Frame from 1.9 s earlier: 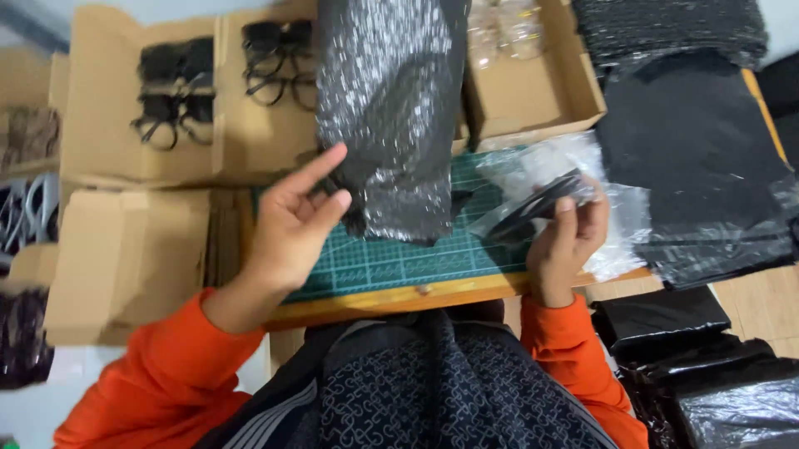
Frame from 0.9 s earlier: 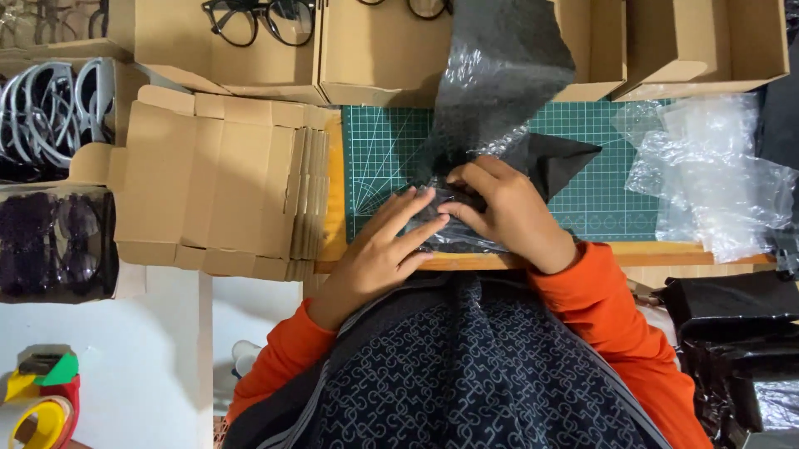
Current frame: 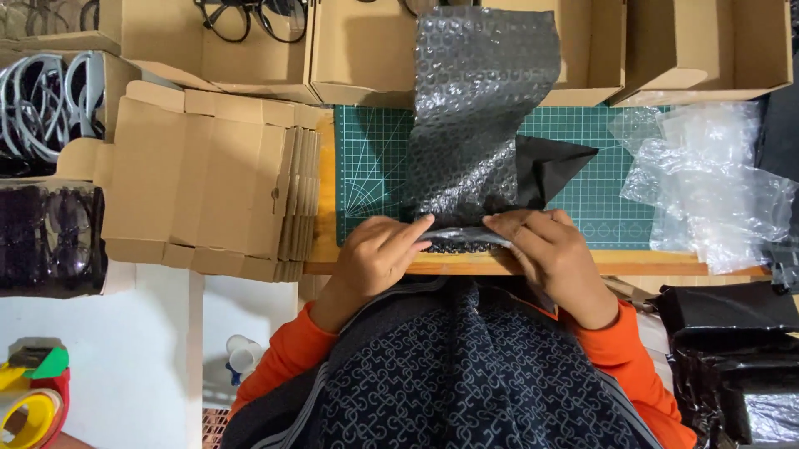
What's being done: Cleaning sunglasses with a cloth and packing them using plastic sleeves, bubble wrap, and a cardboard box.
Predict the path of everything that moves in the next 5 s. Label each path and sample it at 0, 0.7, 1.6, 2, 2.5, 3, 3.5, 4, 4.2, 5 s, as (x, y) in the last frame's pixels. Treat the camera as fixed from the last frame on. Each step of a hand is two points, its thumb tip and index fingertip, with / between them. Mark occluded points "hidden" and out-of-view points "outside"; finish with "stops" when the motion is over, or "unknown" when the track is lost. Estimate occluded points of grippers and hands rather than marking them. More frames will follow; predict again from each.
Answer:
black bubble wrap sheet: (474, 137) (456, 153) (444, 176) (438, 176) (421, 170) (434, 190) (437, 189) (426, 212) (400, 207) (488, 176)
black cleaning cloth: (549, 168) (549, 168) (549, 168) (549, 168) (549, 168) (549, 168) (549, 168) (549, 168) (549, 168) (568, 156)
left hand: (423, 245)/(431, 220) (409, 208)/(403, 180) (421, 233)/(420, 193) (409, 226)/(413, 194) (418, 235)/(407, 200) (416, 222)/(385, 187) (433, 247)/(411, 193) (419, 212)/(390, 186) (413, 207)/(380, 178) (270, 210)/(265, 179)
right hand: (495, 233)/(486, 227) (469, 244)/(472, 213) (482, 237)/(494, 208) (481, 214)/(504, 198) (478, 216)/(469, 195) (487, 210)/(493, 193) (454, 225)/(456, 200) (458, 207)/(469, 193) (432, 239)/(428, 204) (507, 204)/(514, 167)

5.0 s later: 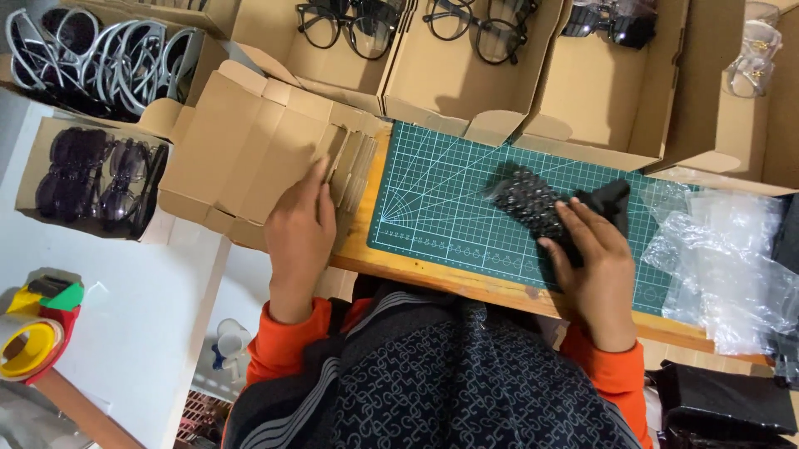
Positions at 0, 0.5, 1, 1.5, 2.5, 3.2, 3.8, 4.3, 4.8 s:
black bubble wrap sheet: (534, 205) (565, 205) (577, 202) (618, 214) stops
folding cardboard mailer box: (252, 156) (257, 156) (419, 155) (479, 204) (477, 208) (477, 214) (478, 219) (477, 210) (479, 206)
black cleaning cloth: (604, 207) (639, 218) (666, 228) stops
left hand: (325, 192)/(329, 164) (325, 195)/(328, 168) (426, 279)/(437, 279) (477, 299)/(487, 289) (369, 240)/(405, 235) (397, 236)/(415, 228) (436, 247)/(435, 211) (428, 232)/(438, 213) (438, 249)/(439, 244)
right hand: (541, 237)/(556, 205) (567, 237)/(590, 208) (575, 232)/(598, 204) (556, 281)/(574, 246) (527, 279)/(534, 269) (523, 273)/(551, 229) (513, 271)/(555, 258) (506, 274)/(534, 256) (507, 257)/(516, 257)

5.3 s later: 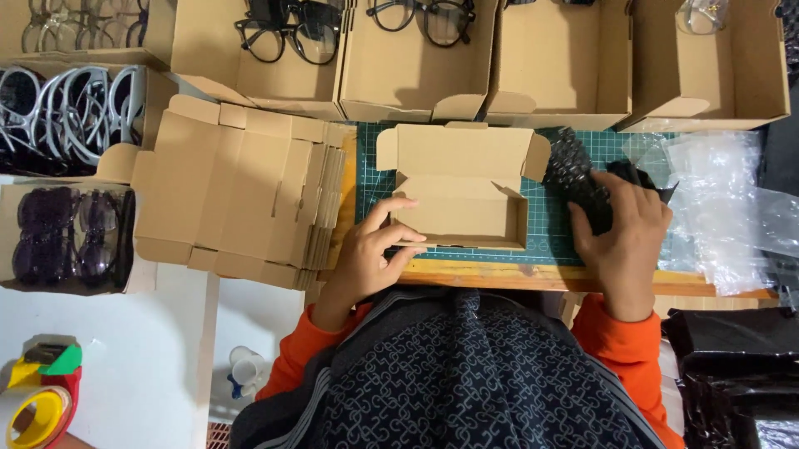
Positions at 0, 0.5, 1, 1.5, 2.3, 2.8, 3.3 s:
black bubble wrap sheet: (579, 181) (452, 207) (442, 212) (456, 207) (462, 206) (463, 216) (456, 222)
left hand: (422, 245)/(419, 242) (423, 243)/(423, 242) (446, 270)/(419, 193) (445, 238)/(426, 191) (428, 208)/(419, 189) (438, 219)/(397, 186) (437, 220)/(404, 191)
right hand: (574, 206)/(597, 179) (487, 226)/(468, 220) (462, 222)/(442, 212) (497, 214)/(504, 198) (497, 220)/(533, 192) (494, 219)/(535, 181) (495, 224)/(520, 180)

